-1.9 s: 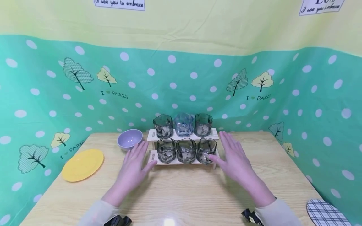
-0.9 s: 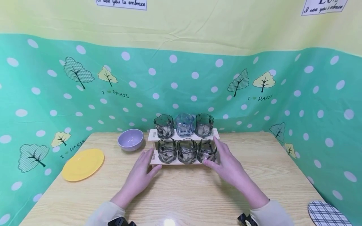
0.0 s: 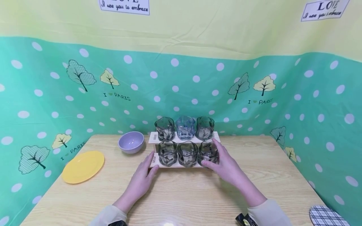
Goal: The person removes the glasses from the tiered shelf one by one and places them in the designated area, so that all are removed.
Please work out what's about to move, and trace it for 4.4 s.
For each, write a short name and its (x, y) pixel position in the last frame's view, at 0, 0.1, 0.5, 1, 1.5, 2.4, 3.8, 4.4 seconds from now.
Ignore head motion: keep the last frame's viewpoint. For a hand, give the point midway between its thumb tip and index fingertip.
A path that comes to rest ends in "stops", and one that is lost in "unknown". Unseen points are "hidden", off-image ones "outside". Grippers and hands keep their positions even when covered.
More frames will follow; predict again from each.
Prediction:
smoky gray glass tumbler: (208, 154) (208, 154) (208, 154) (208, 154) (210, 156) (224, 149) (233, 142) (231, 145)
right hand: (206, 149) (206, 149) (206, 149) (206, 150) (206, 152) (221, 143) (231, 136) (230, 141)

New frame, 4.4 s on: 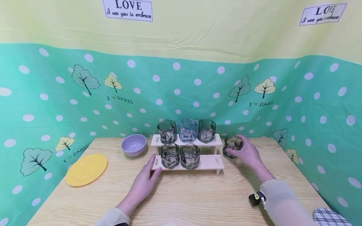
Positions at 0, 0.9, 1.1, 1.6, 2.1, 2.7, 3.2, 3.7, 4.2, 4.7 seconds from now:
right hand: (231, 143) (231, 145) (230, 145) (233, 143) (228, 139) (210, 145) (196, 147) (191, 151) (188, 153) (188, 154)

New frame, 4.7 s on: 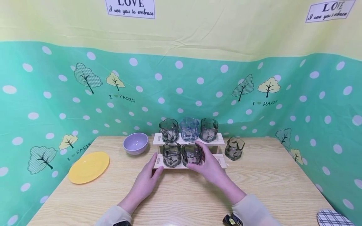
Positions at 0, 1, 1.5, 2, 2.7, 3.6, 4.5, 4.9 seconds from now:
smoky gray glass tumbler: (192, 155) (194, 156) (201, 151) (214, 142) (229, 135) (255, 132) (260, 144) (256, 149)
right hand: (190, 153) (191, 154) (199, 148) (212, 140) (228, 132) (255, 127) (261, 142) (258, 146)

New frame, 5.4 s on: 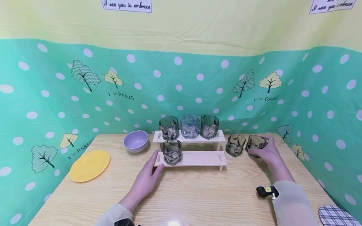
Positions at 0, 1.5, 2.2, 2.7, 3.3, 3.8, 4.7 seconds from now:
right hand: (257, 143) (256, 135) (227, 132) (197, 148) (185, 150) (182, 150) (173, 150)

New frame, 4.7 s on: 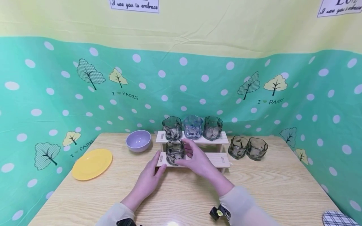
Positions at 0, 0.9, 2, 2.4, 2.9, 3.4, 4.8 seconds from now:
smoky gray glass tumbler: (175, 153) (176, 153) (200, 154) (214, 152) (235, 149) (261, 145) (282, 151)
right hand: (176, 150) (173, 151) (198, 150) (213, 148) (236, 145) (263, 141) (286, 147)

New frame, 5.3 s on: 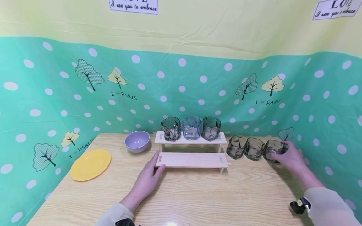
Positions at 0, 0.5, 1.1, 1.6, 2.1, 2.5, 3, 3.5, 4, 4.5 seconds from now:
right hand: (277, 148) (276, 149) (276, 146) (272, 136) (250, 130) (235, 127) (223, 124) (215, 124) stops

